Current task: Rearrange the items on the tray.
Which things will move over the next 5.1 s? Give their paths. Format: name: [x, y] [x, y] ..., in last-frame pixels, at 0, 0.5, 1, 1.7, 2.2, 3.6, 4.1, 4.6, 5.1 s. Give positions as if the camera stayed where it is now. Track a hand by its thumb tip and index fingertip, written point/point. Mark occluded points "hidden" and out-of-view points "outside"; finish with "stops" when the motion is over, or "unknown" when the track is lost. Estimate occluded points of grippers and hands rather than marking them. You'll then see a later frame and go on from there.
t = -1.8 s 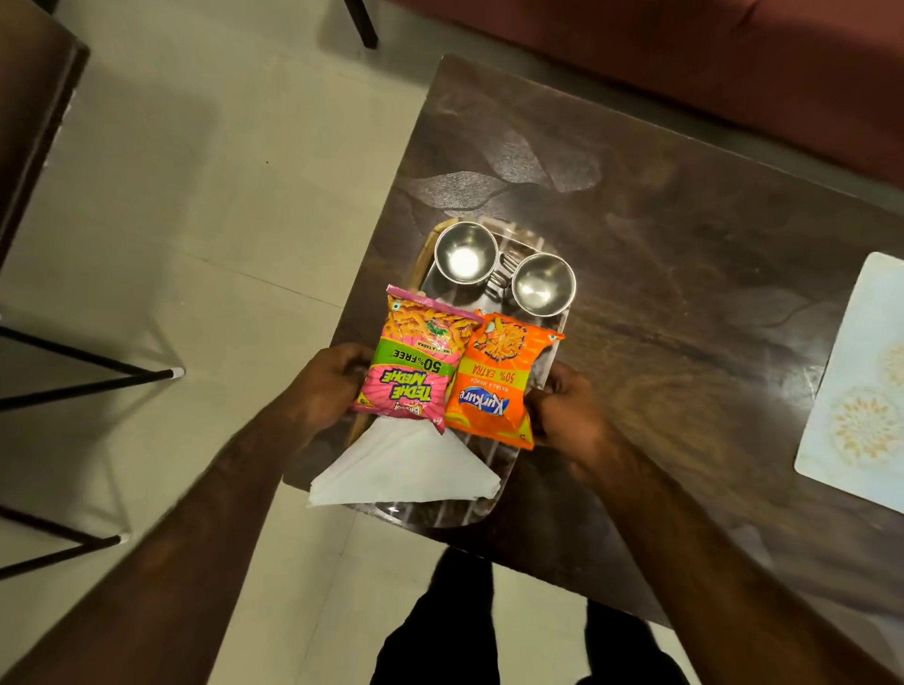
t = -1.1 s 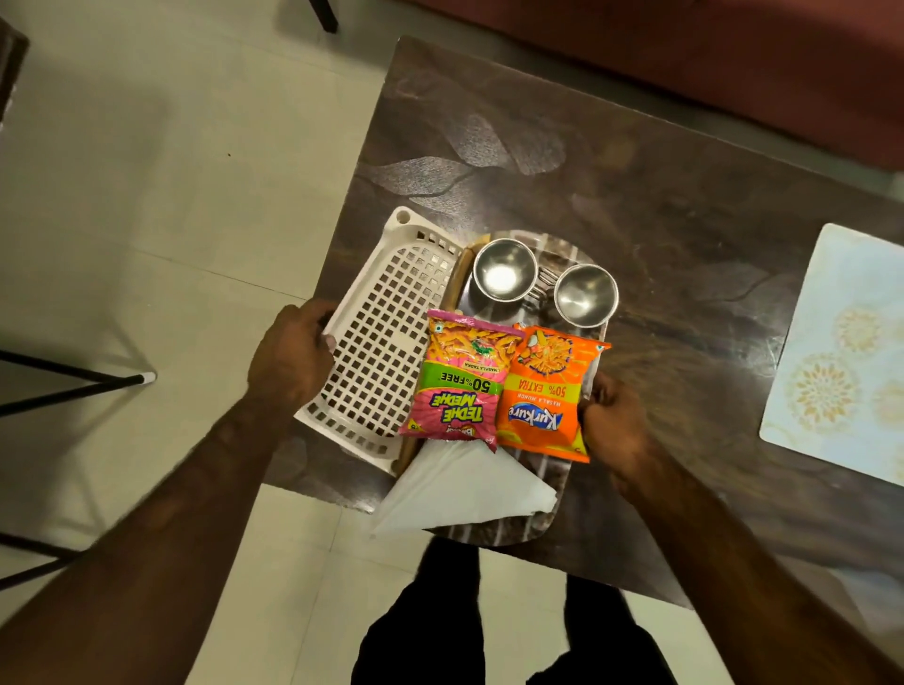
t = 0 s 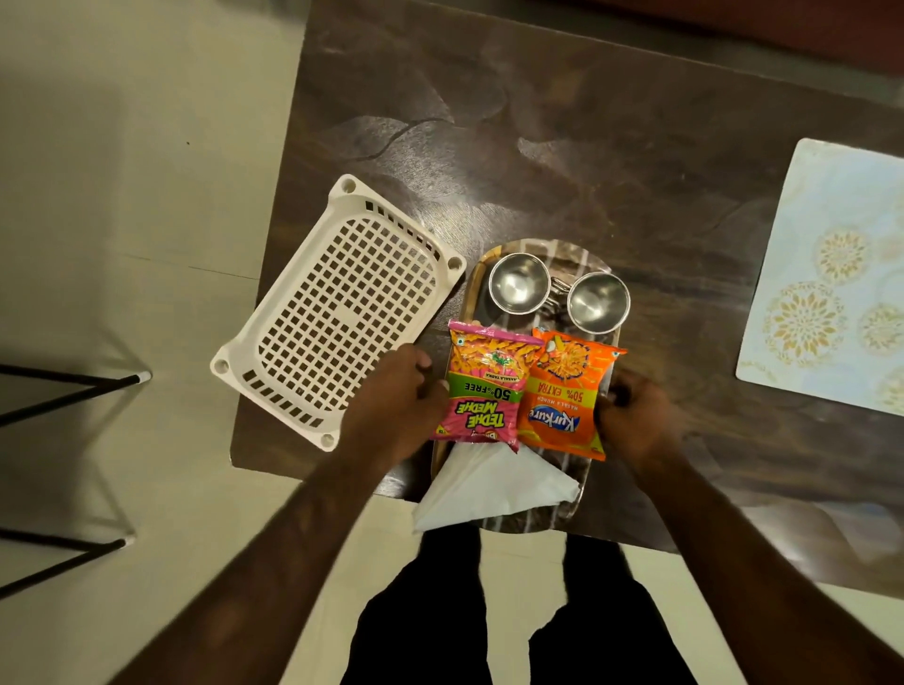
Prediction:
steel cup: [518, 284] [518, 284] [518, 284] [486, 278] [330, 239] [339, 233] stops
steel cup: [597, 304] [597, 304] [597, 304] [594, 298] [413, 280] [413, 269] stops
pink snack packet: [487, 384] [487, 384] [487, 384] [487, 384] [487, 384] [505, 382] [380, 390] [276, 335] [279, 339]
orange snack packet: [568, 394] [568, 394] [568, 394] [568, 394] [568, 394] [565, 407] [496, 383] [360, 358] [358, 362]
left hand: [440, 384]/[434, 368] [477, 391]/[460, 383] [488, 361]/[453, 319] [501, 314]/[463, 244] [361, 266]/[312, 215] [505, 389]/[476, 377] [336, 366]/[335, 385] [267, 334]/[250, 333] [464, 500]/[440, 470]
right hand: [595, 402]/[583, 390] [618, 383]/[611, 376] [624, 343]/[628, 345] [544, 323]/[595, 263] [396, 315]/[422, 241] [578, 394]/[594, 353] [503, 353]/[499, 322] [392, 343]/[395, 314] [521, 466]/[532, 438]

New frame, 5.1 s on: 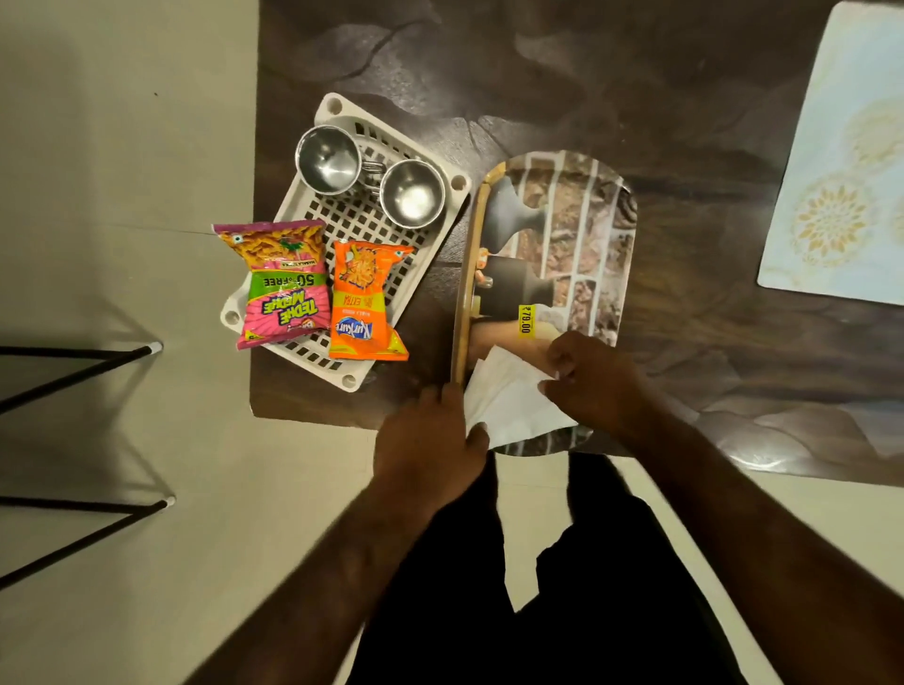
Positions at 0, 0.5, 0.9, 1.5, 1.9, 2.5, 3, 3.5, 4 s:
white folded paper napkins: [511, 401] [517, 411] [534, 368] [559, 378] [575, 372] [532, 398] [525, 396] [520, 398] [520, 409]
left hand: [485, 427]/[459, 402] [494, 409]/[475, 406] [516, 412]/[489, 367] [555, 365]/[553, 342] [556, 416]/[580, 393] [530, 442]/[541, 428] [508, 456]/[527, 435] [517, 462]/[529, 432] [346, 312]/[346, 293]
right hand: [540, 391]/[549, 364] [557, 409]/[552, 389] [586, 364]/[597, 356] [564, 369]/[566, 337] [637, 349]/[584, 374] [581, 387]/[591, 370] [584, 387]/[602, 371] [579, 371]/[597, 352] [464, 308]/[463, 296]

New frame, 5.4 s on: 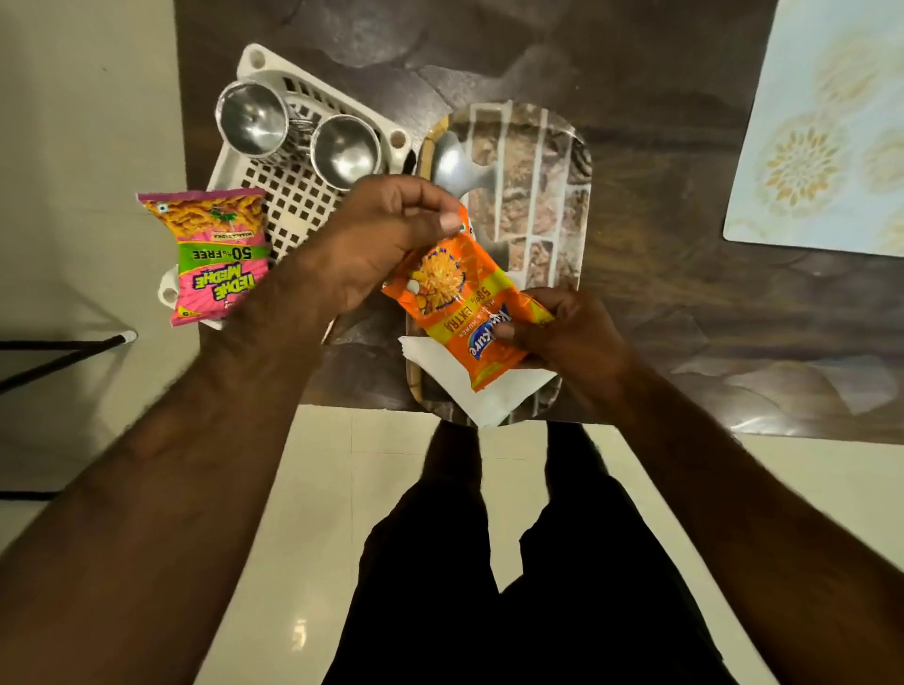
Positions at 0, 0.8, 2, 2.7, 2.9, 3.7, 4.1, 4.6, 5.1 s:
pink snack packet: [215, 254] [215, 254] [215, 254] [215, 254] [220, 253] [262, 254] [361, 270] [465, 266] [461, 269]
orange snack packet: [465, 301] [550, 276] [537, 277] [553, 266] [553, 266] [553, 266] [553, 266] [553, 266] [549, 275]
left hand: [457, 224]/[458, 215] [523, 272]/[508, 273] [509, 320]/[491, 272] [365, 293]/[350, 251] [214, 278]/[183, 247] [258, 264]/[202, 235] [358, 291]/[330, 256] [473, 281]/[447, 253] [467, 281]/[432, 254]
right hand: [496, 333]/[497, 318] [559, 318]/[560, 304] [541, 293]/[517, 227] [513, 280]/[479, 224] [419, 281]/[382, 244] [262, 266]/[268, 239] [328, 262]/[343, 243] [476, 260]/[486, 246] [552, 275]/[562, 216]

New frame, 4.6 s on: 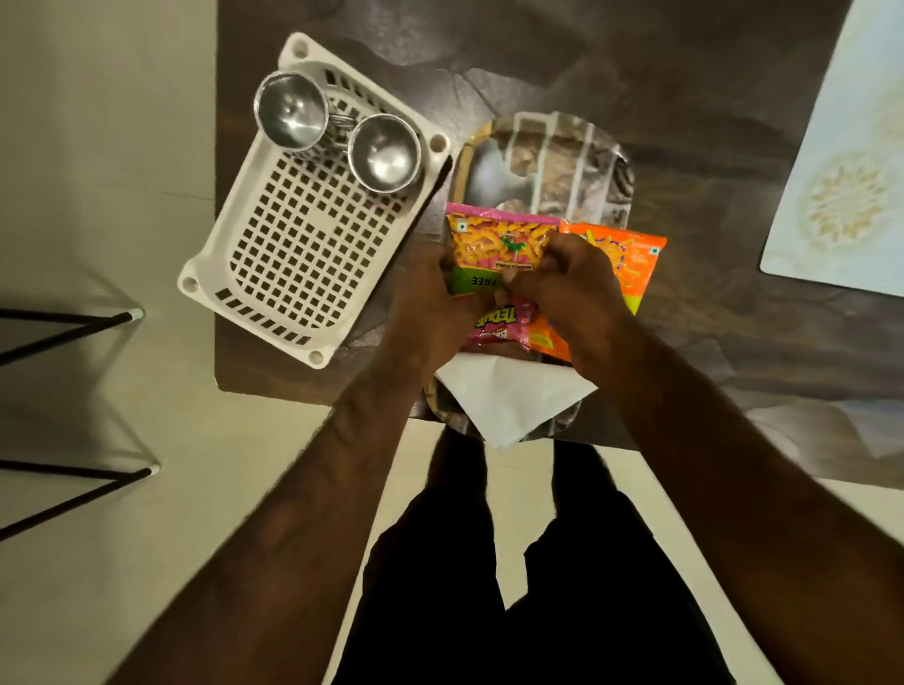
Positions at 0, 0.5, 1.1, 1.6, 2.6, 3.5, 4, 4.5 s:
steel cup: [384, 153] [384, 153] [384, 153] [384, 153] [517, 174] [512, 169] [501, 177] [512, 164]
orange snack packet: [605, 285] [580, 295] [574, 297] [572, 306] stops
left hand: [504, 296]/[478, 265] [497, 295]/[461, 263] [494, 316]/[480, 233] [408, 221]/[344, 152] [491, 212]/[526, 119] [503, 208]/[488, 145] [484, 205]/[489, 147] [473, 195]/[462, 145]
right hand: [508, 275]/[521, 261] [585, 296]/[601, 236] [560, 329]/[578, 252] [522, 261]/[526, 191] [543, 229]/[543, 182] [554, 174]/[523, 150] [542, 190]/[520, 164] [555, 175]/[540, 122]

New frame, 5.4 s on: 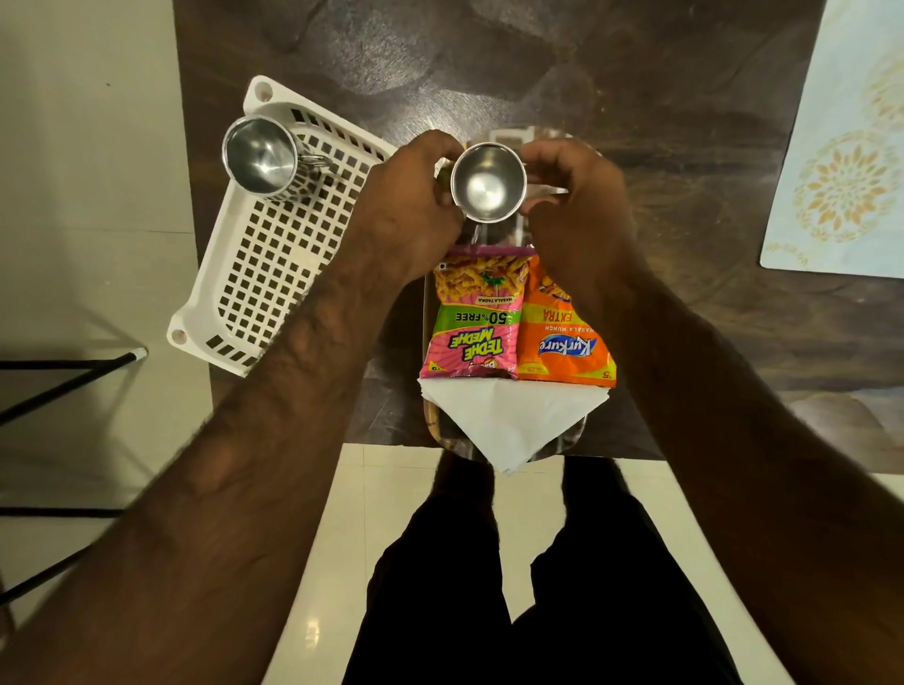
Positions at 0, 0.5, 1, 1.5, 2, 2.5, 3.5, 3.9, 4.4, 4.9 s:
white plastic basket: [294, 246] [294, 246] [294, 246] [294, 246] [294, 246] [294, 246] [294, 246] [288, 253] [293, 265] [274, 294]
steel cup: [261, 155] [261, 155] [265, 156] [311, 140] [629, 158] [583, 186] stops
left hand: [453, 209]/[463, 155] [437, 198]/[439, 141] [310, 203]/[241, 123] [336, 200]/[314, 72] [624, 205]/[648, 119] [562, 220]/[605, 142] [309, 283]/[284, 236] [236, 380]/[211, 378] [281, 401]/[286, 377] [293, 424]/[295, 398]
right hand: [520, 201]/[511, 156] [538, 198]/[510, 146] [544, 202]/[513, 150] [525, 201]/[495, 148] [643, 223]/[649, 159] [606, 220]/[606, 177] [640, 162]/[604, 101] [343, 192]/[309, 130] [306, 202]/[295, 151] [267, 232]/[247, 182]

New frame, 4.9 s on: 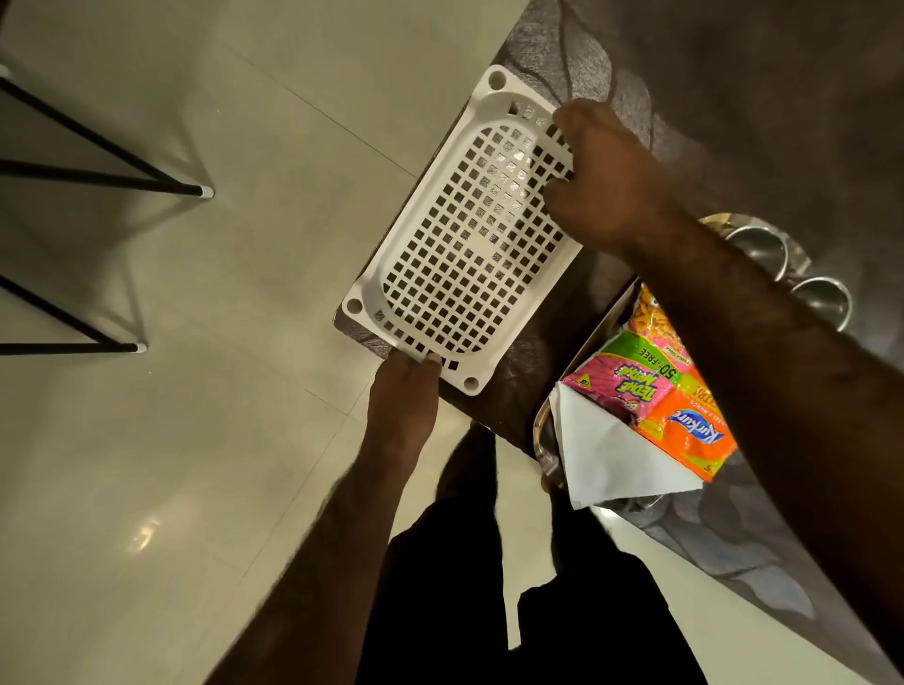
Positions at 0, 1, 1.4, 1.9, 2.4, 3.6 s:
patterned serving tray: [679, 366] [677, 362] [672, 364] [714, 374] outside outside
left hand: [438, 358]/[442, 334] [539, 451]/[554, 469] [560, 445]/[563, 453] [595, 408]/[587, 402] [864, 378]/[847, 400] outside
right hand: [553, 183]/[554, 129] [761, 193]/[747, 203] [761, 189]/[733, 223] outside/[874, 273] outside outside

